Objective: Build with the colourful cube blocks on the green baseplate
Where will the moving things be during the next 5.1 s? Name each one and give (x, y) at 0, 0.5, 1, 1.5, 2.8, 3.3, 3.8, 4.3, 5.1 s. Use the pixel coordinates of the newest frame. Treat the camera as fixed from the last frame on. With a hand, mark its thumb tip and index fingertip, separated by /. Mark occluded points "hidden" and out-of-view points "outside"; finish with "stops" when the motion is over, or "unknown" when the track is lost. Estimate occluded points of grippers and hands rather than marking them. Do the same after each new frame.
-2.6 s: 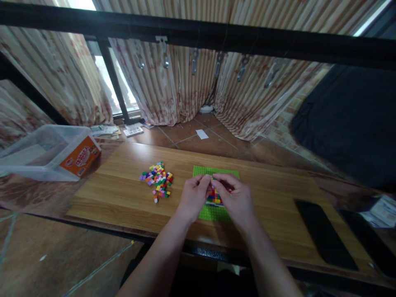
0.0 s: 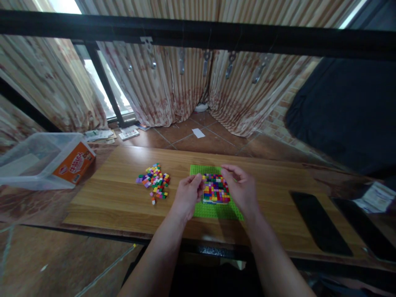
right hand: (221, 171)/(218, 168) (210, 178)/(207, 179) (212, 178)/(209, 178) (217, 175)/(219, 173) (212, 180)/(205, 179) (211, 175)/(209, 172) (209, 176)/(208, 174) (212, 174)/(209, 173) (204, 180)/(201, 178)

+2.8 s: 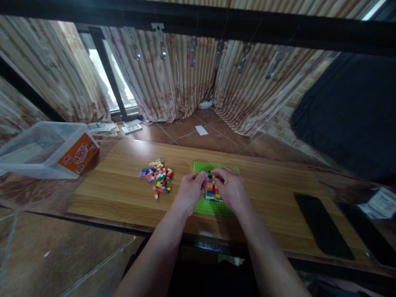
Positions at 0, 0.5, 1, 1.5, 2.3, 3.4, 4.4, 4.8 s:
left hand: (207, 173)/(209, 182) (207, 172)/(208, 181) (208, 173)/(208, 181) (210, 173)/(210, 181) (211, 172)/(209, 181) (204, 170)/(209, 178) (204, 166)/(209, 176) (199, 163)/(209, 178)
right hand: (216, 177)/(209, 176) (215, 172)/(213, 169) (214, 173)/(212, 171) (216, 171)/(213, 170) (209, 176)/(206, 175) (212, 176)/(211, 174) (218, 171)/(218, 169) (215, 173)/(210, 170)

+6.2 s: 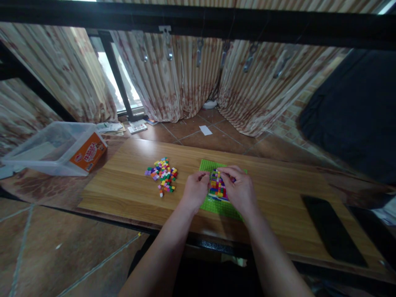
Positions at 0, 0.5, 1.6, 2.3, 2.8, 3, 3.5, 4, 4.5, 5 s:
handful of colourful blocks: hidden hidden hidden hidden (195, 182) (192, 177) (205, 178) (208, 183) hidden hidden
left hand: (211, 176)/(214, 177) (211, 179)/(217, 176) (212, 179)/(220, 181) (211, 179)/(218, 185) (198, 170)/(202, 175) (189, 164)/(198, 161) (198, 164)/(209, 161) (210, 167)/(215, 171) (229, 174)/(225, 185) (222, 170)/(218, 179)
right hand: (222, 173)/(215, 171) (217, 174)/(211, 169) (215, 171)/(215, 170) (231, 164)/(226, 164) (237, 160)/(230, 162) (238, 163)/(234, 163) (214, 185)/(208, 178) (224, 178)/(222, 177) (226, 180)/(221, 182) (240, 175)/(237, 169)

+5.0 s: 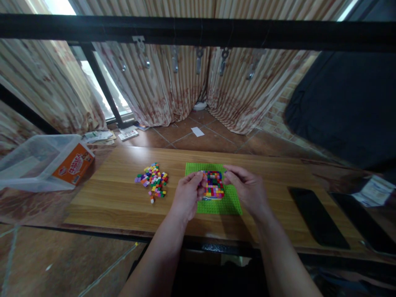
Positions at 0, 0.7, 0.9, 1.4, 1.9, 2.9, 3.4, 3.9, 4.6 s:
left hand: (207, 172)/(205, 180) (203, 170)/(200, 178) (203, 170)/(200, 179) (204, 171)/(201, 179) (210, 172)/(208, 181) (214, 174)/(211, 186) (215, 177)/(211, 183) (211, 175)/(214, 180) (205, 173)/(206, 176)
right hand: (226, 174)/(223, 168) (222, 178)/(221, 179) (221, 178)/(221, 179) (219, 177)/(219, 172) (218, 177)/(219, 173) (212, 180)/(207, 180) (212, 180)/(208, 177) (222, 174)/(221, 173) (217, 178)/(216, 177)

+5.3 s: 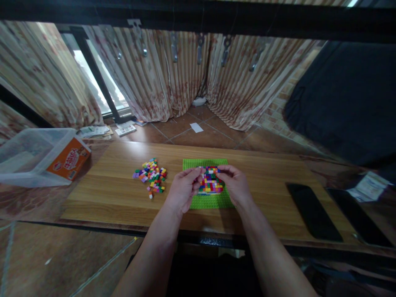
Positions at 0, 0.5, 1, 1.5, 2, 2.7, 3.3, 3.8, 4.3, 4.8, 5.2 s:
small orange block: hidden hidden hidden hidden hidden (209, 171) (204, 170) (199, 170) hidden hidden hidden
left hand: (205, 169)/(205, 173) (190, 165)/(196, 165) (187, 161)/(197, 161) (189, 162)/(198, 161) (192, 164)/(201, 163) (198, 166)/(203, 172) (213, 172)/(210, 181) (203, 168)/(199, 175) stops
right hand: (216, 173)/(218, 169) (221, 168)/(221, 164) (199, 182)/(197, 179) (199, 183)/(195, 181) (200, 182)/(195, 182) (210, 175)/(209, 175) (212, 179)/(207, 180) (226, 170)/(222, 169) (216, 174)/(212, 174) (213, 172)/(214, 170) (213, 172)/(216, 169)

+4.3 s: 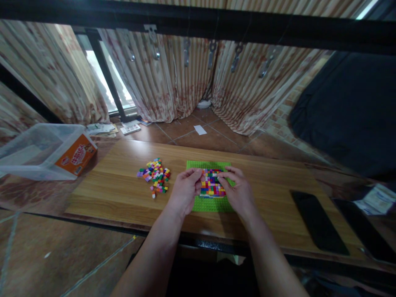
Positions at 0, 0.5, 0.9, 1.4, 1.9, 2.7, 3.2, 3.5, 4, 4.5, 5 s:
left hand: (207, 170)/(203, 176) (207, 170)/(204, 176) (208, 172)/(204, 177) (211, 170)/(206, 179) (216, 171)/(213, 181) (215, 171)/(213, 182) (203, 165)/(203, 173) (202, 166)/(202, 173) (203, 166)/(202, 173) (195, 166)/(200, 171) (188, 162)/(199, 163)
right hand: (220, 177)/(216, 176) (218, 175)/(218, 173) (217, 175)/(220, 172) (229, 169)/(227, 166) (216, 176)/(207, 172) (216, 176)/(213, 176) (221, 175)/(220, 176) (217, 175)/(217, 176) (218, 175)/(218, 175) (222, 173)/(223, 175) (211, 179)/(208, 178)

